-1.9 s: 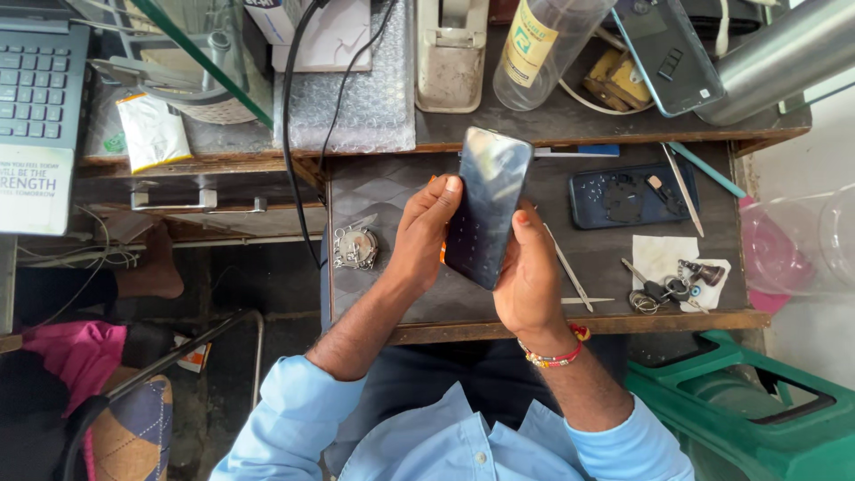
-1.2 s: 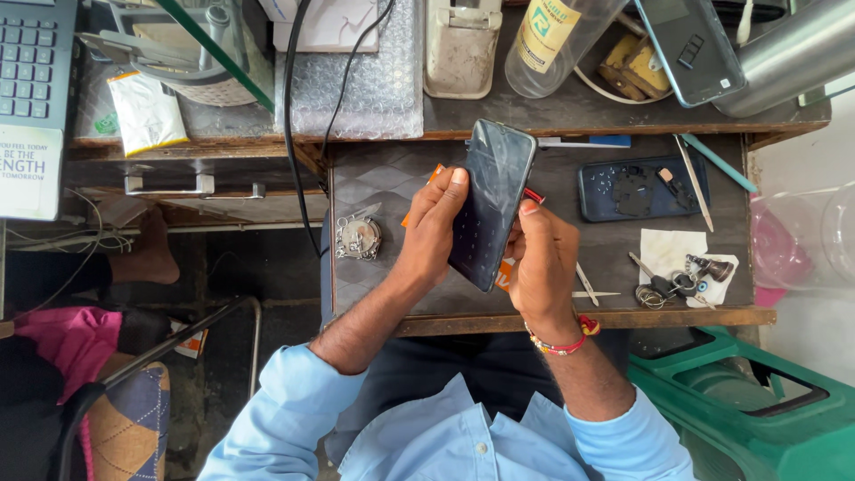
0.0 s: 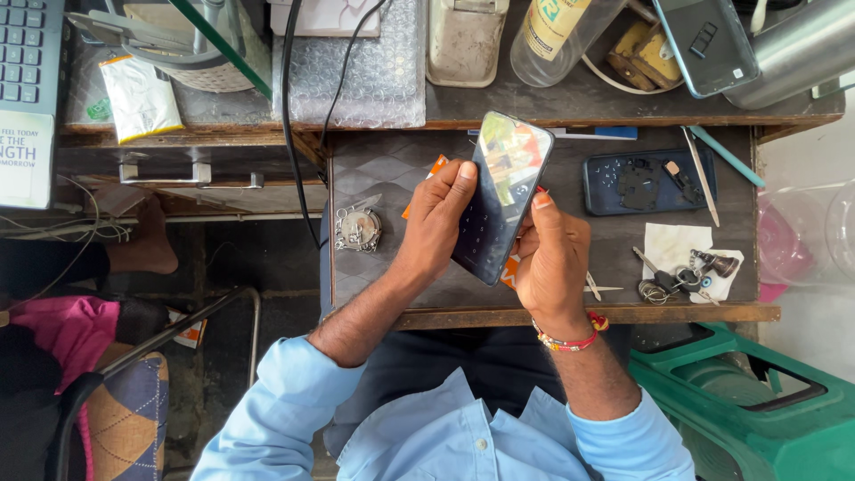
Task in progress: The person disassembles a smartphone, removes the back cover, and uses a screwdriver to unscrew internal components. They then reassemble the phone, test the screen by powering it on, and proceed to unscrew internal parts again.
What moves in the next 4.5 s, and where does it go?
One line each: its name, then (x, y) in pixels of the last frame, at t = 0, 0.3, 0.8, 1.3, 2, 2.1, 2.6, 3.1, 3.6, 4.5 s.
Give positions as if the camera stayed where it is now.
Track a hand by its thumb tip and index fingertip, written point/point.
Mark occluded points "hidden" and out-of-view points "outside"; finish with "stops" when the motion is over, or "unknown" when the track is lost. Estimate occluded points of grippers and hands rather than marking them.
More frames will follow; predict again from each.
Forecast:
smartphone with open back: (502, 198) (497, 194) (501, 188) (480, 204) (461, 216) (465, 216) (483, 238) (485, 247) (485, 249) (464, 238)
black motherboard cover plate: (637, 183) (637, 183) (637, 183) (637, 183) (637, 183) (637, 183) (637, 183) (637, 183) (636, 188) (503, 238)
left hand: (470, 167)/(477, 202) (462, 164)/(472, 198) (463, 163)/(468, 195) (381, 133)/(399, 142) (429, 194)/(430, 161) (424, 216)/(434, 166) (434, 271)/(455, 196) (429, 261)/(453, 201) (426, 258)/(452, 196) (431, 265)/(419, 218)
right hand: (546, 198)/(507, 200) (542, 192)/(499, 193) (547, 187)/(489, 176) (477, 242)/(507, 175) (453, 264)/(496, 183) (464, 270)/(501, 187) (509, 272)/(538, 201) (605, 189)/(654, 166) (608, 192)/(657, 162) (513, 247)/(513, 206)

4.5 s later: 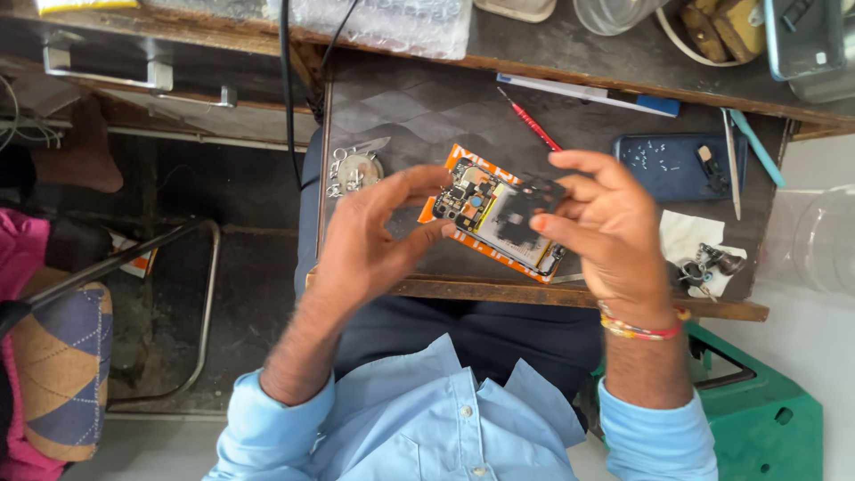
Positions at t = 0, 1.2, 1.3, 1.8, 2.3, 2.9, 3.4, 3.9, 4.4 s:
smartphone with open back: (496, 218) (496, 218) (496, 218) (496, 218) (498, 218) (488, 204) (491, 196) (492, 188) (492, 187)
black motherboard cover plate: (532, 207) (476, 222) (470, 214) (478, 215) (473, 206) (459, 191) (465, 183) (463, 171) (465, 171)
left hand: (450, 231)/(444, 173) (452, 232)/(440, 182) (447, 227)/(437, 190) (457, 219)/(454, 191) (457, 200)/(457, 170) (431, 202)/(440, 146) (430, 202)/(458, 166) (473, 252)/(468, 202) (482, 248)/(465, 202)
right hand: (547, 222)/(555, 172) (515, 219)/(518, 211) (534, 211)/(537, 195) (504, 242)/(527, 192) (475, 245)/(502, 178) (466, 231)/(503, 151) (481, 225)/(481, 194) (480, 230)/(478, 201) (481, 233)/(478, 201)

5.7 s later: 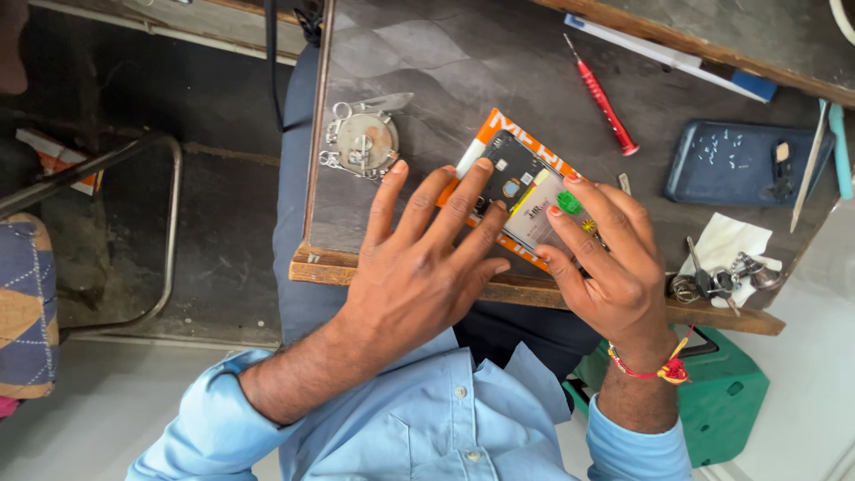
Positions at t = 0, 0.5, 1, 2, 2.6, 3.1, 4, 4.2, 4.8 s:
smartphone with open back: (533, 198) (547, 198) (544, 202) (561, 215) (559, 220) (562, 220) (557, 215) (557, 215) (568, 218)
black motherboard cover plate: (504, 171) (513, 171) (510, 169) (516, 175) (515, 174) (515, 173) (513, 175) (513, 175) (522, 175)
red precision screwdriver: (601, 99) (601, 99) (601, 99) (601, 99) (659, 134) (842, 304) (782, 224) (781, 221) (796, 232)
left hand: (504, 266)/(497, 206) (506, 269)/(509, 205) (510, 268)/(502, 206) (524, 263)/(522, 198) (520, 261)/(517, 202) (518, 263)/(515, 205) (516, 258)/(516, 200) (517, 257)/(517, 199) (523, 259)/(523, 201)
right hand: (536, 247)/(551, 209) (506, 253)/(522, 203) (505, 254)/(523, 206) (698, 199)/(709, 191) (666, 164)/(678, 168) (852, 311)/(848, 303) (798, 235)/(816, 237) (800, 232)/(815, 235) (813, 245)/(834, 246)

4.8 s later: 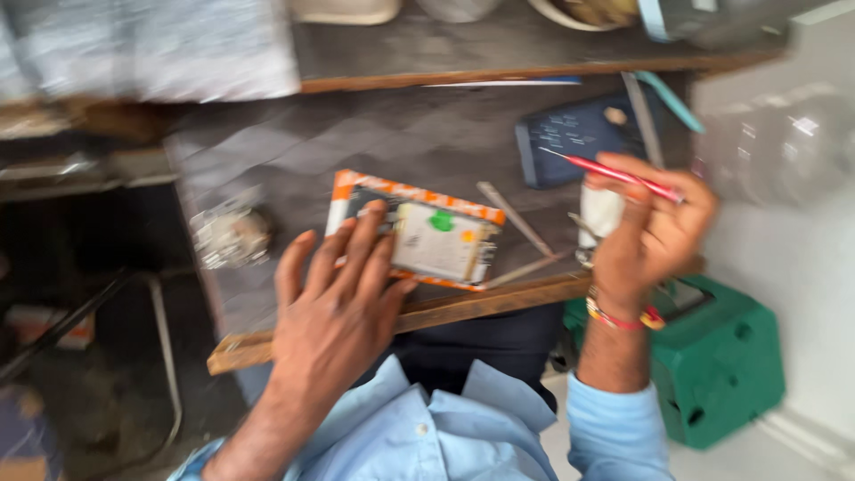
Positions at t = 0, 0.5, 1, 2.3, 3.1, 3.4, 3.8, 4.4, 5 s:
smartphone with open back: (422, 237) (405, 241) (398, 236) (395, 236) (393, 236) (393, 235) (393, 234) stops
black motherboard cover plate: (373, 214) (356, 215) (354, 208) stops
red precision screwdriver: (617, 175) (456, 230) (439, 225) (426, 234) (429, 226) stops
left hand: (405, 284)/(383, 235) (404, 287)/(375, 220) stops
right hand: (634, 181)/(653, 174) (475, 245)/(490, 231) (459, 243)/(468, 229) (440, 249)/(449, 259) (449, 253)/(465, 252) (451, 253)/(468, 253) (448, 255)/(464, 254) (446, 255)/(462, 257) (450, 254)/(467, 251)

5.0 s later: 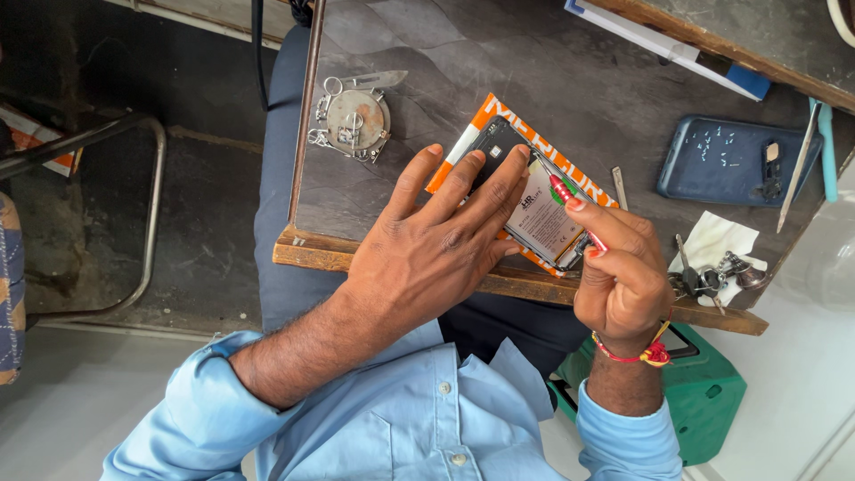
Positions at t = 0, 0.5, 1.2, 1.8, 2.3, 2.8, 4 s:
red precision screwdriver: (573, 204) (595, 209) (626, 177) (628, 175) (629, 176) (621, 191) (575, 156)
right hand: (580, 244)/(605, 249) (614, 237)/(636, 232) (667, 186)/(683, 179) (665, 186)/(682, 179) (663, 189)/(682, 183) (643, 212)/(668, 205) (592, 161)/(609, 150)

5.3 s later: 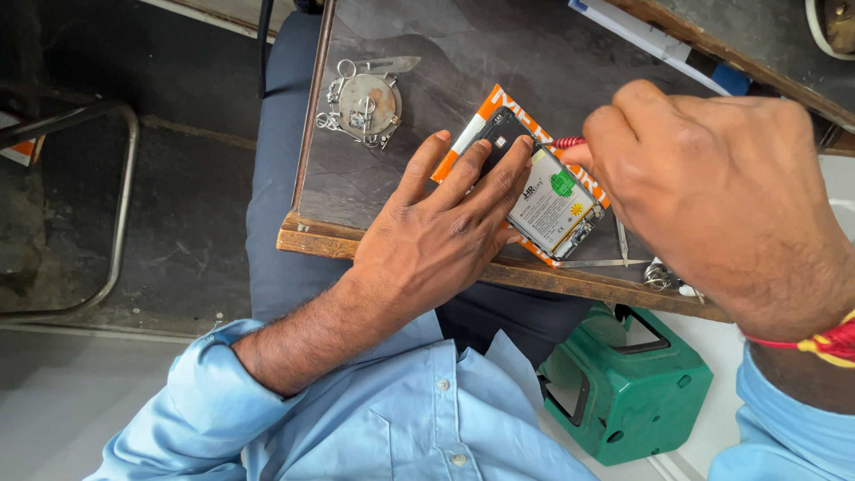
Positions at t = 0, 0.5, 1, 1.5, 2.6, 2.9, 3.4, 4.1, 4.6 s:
smartphone with open back: (534, 184) (536, 184) (534, 184) (534, 185) (535, 185) (539, 186) (551, 199) (566, 201) (557, 197)
black motherboard cover plate: (502, 139) (504, 138) (501, 138) (502, 138) (504, 137) (507, 137) (515, 153) (529, 160) (529, 160)
red precision screwdriver: (574, 143) (567, 143) (575, 142) (568, 141) (559, 142) (572, 141) (680, 286) (714, 246) (727, 215)
left hand: (510, 232)/(521, 159) (509, 230)/(522, 159) (508, 228)/(522, 157) (508, 228)/(522, 158) (510, 225)/(520, 161) (511, 229)/(522, 157) (513, 242)/(517, 175) (514, 235)/(508, 184) (506, 221)/(503, 176)
right hand: (571, 162)/(637, 157) (582, 156)/(629, 154) (572, 162)/(636, 151) (574, 155)/(633, 154) (604, 151)/(624, 153) (576, 156)/(628, 149) (684, 284)/(688, 280) (712, 255)/(727, 246) (723, 221)/(741, 217)

